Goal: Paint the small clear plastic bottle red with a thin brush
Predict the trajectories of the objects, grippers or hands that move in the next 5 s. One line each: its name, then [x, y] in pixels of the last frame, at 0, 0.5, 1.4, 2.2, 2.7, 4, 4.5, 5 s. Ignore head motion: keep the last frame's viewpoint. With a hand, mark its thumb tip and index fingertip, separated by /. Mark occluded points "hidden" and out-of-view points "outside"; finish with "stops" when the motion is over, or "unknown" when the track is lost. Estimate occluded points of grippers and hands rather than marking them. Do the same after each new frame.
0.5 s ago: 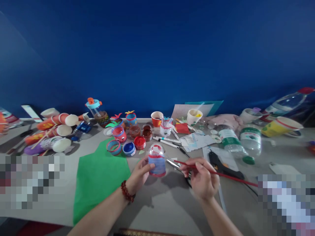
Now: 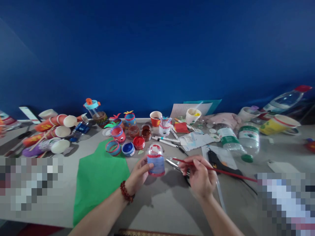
thin red paintbrush: [209, 168] [209, 168] [210, 167] [210, 166] [215, 168] [200, 183] [206, 179] [207, 180]
right hand: [193, 159]/[187, 163] [194, 158]/[188, 162] [194, 157]/[188, 162] [195, 158]/[189, 162] [200, 156]/[192, 153] [187, 171]/[174, 163] [188, 170]/[180, 171] [186, 170]/[178, 173]

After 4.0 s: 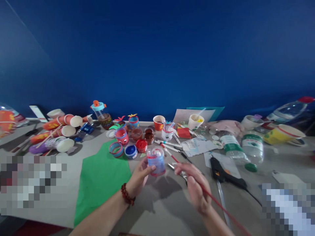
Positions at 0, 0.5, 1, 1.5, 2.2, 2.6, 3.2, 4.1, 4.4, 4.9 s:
thin red paintbrush: [203, 188] [209, 185] [210, 186] [210, 185] [211, 180] [211, 182] [210, 178] [212, 182] stops
right hand: [190, 176]/[177, 167] [190, 175]/[182, 176] [188, 175]/[180, 177] [189, 174]/[180, 176] [192, 170]/[185, 171] [188, 171]/[181, 173] [193, 169]/[186, 172] [189, 170]/[182, 173] [191, 170]/[184, 173] [192, 170]/[185, 173]

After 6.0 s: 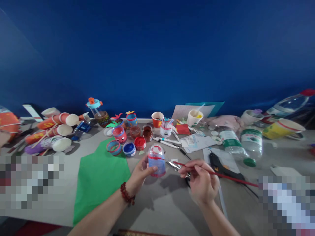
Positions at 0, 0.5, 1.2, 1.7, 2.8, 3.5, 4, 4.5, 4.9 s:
thin red paintbrush: [212, 172] [211, 172] [212, 170] [213, 170] [211, 171] [216, 165] [210, 163] stops
right hand: [194, 164]/[188, 167] [195, 165]/[190, 167] [197, 164]/[191, 165] [199, 163]/[193, 165] [193, 161]/[187, 165] [198, 158]/[191, 162] [193, 156]/[186, 160] stops

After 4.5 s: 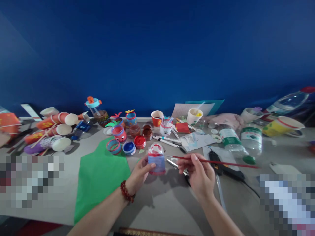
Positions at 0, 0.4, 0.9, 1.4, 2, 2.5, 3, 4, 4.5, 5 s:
thin red paintbrush: [210, 161] [209, 162] [212, 161] [211, 162] [208, 160] [209, 160] [209, 161] [209, 159] [212, 160] [204, 183]
right hand: [193, 155]/[187, 158] [193, 154]/[186, 158] [195, 154]/[189, 158] [195, 153]/[189, 158] [194, 153]/[188, 158] [195, 153]/[190, 157] [196, 153]/[189, 158] [195, 153]/[190, 157] [202, 153]/[196, 157] [193, 171]/[183, 162]

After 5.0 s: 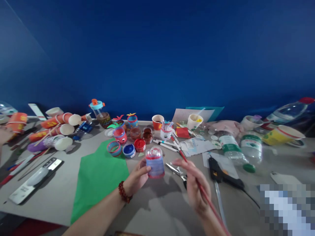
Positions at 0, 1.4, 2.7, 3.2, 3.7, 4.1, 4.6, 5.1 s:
thin red paintbrush: [201, 187] [208, 177] [207, 173] [207, 171] [210, 171] stops
right hand: [191, 175]/[181, 165] [192, 169]/[187, 170] [190, 163]/[184, 168] [190, 162]/[185, 167] [192, 161]/[187, 167] stops

